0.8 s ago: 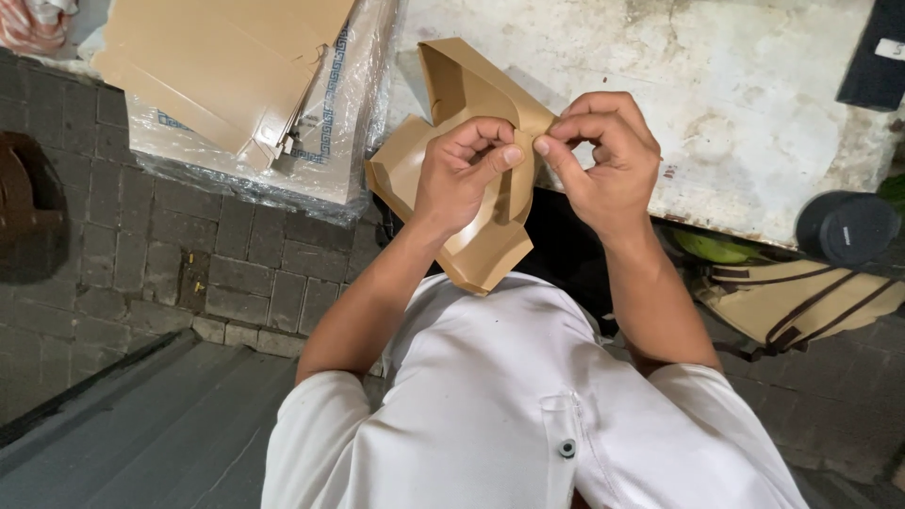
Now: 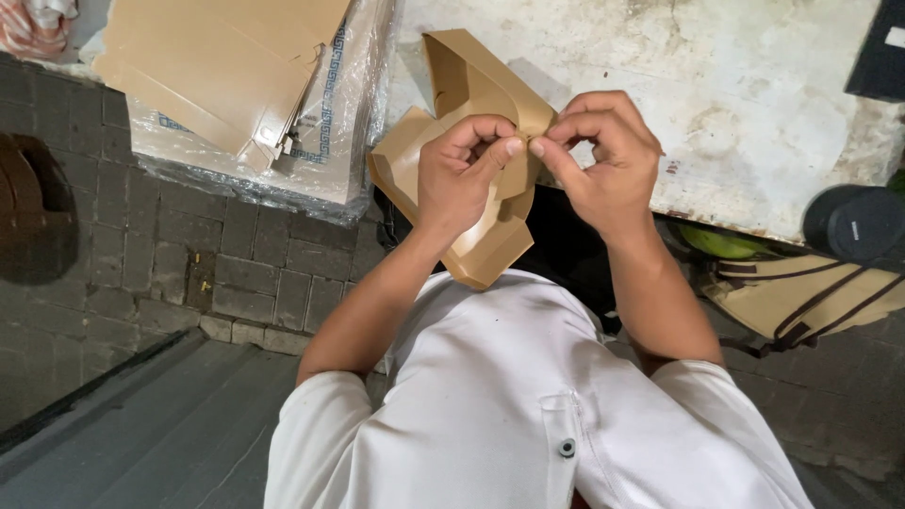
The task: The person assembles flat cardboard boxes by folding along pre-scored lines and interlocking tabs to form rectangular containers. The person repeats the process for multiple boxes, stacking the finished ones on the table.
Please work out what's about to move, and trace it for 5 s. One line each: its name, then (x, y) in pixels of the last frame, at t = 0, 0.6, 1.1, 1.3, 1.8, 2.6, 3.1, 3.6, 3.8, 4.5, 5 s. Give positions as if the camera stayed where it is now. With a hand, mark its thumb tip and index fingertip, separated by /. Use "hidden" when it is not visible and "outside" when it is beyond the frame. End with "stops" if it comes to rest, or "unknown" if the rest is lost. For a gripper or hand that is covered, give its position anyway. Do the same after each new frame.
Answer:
brown cardboard box with hinged lid: (470, 144) (471, 147) (467, 146) (462, 145) (486, 123) (482, 120) (485, 121) (471, 121) (469, 120) (459, 116) (480, 121)
left hand: (518, 140)/(512, 139) (518, 146)/(513, 141) (533, 153)/(532, 140) (537, 151)/(539, 144) (536, 154)/(531, 126) (503, 133)/(493, 125) (516, 152)/(515, 141) (521, 159)/(511, 169) (519, 157)/(513, 171) (518, 149)/(505, 170) (524, 155)/(519, 142)
right hand: (535, 137)/(551, 132) (544, 134)/(555, 130) (542, 152)/(561, 141) (538, 153)/(555, 120) (581, 113)/(595, 103) (542, 160)/(545, 148) (539, 145)/(558, 150) (534, 142)/(550, 144) (526, 146)/(544, 143) (544, 135)/(544, 135) (536, 174)/(550, 112)

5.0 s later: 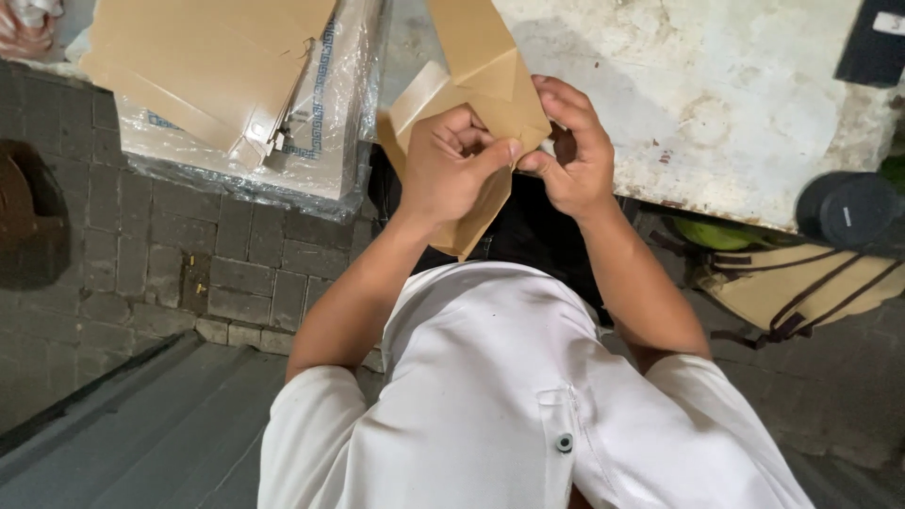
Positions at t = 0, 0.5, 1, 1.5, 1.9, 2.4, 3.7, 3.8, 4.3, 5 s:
brown cardboard box with hinged lid: (474, 110) (496, 106) (506, 98) (529, 134) (534, 139) (485, 128) (480, 72) (483, 73) (476, 81) (484, 91)
left hand: (518, 145)/(513, 131) (530, 169)/(535, 117) (453, 139)/(446, 96) (467, 168)/(472, 123) (487, 131)/(485, 97) (467, 118)/(452, 49) (577, 87)/(569, 86) (579, 89)/(571, 88) (576, 99)/(570, 96) (568, 116)/(573, 110)
right hand: (530, 163)/(544, 100) (577, 111)/(580, 97) (572, 191)/(579, 132) (592, 153)/(634, 57) (575, 165)/(574, 122) (662, 100)/(696, 38) (610, 91)/(600, 89) (608, 89)/(597, 85) (596, 95)/(591, 90) (588, 112)/(593, 96)

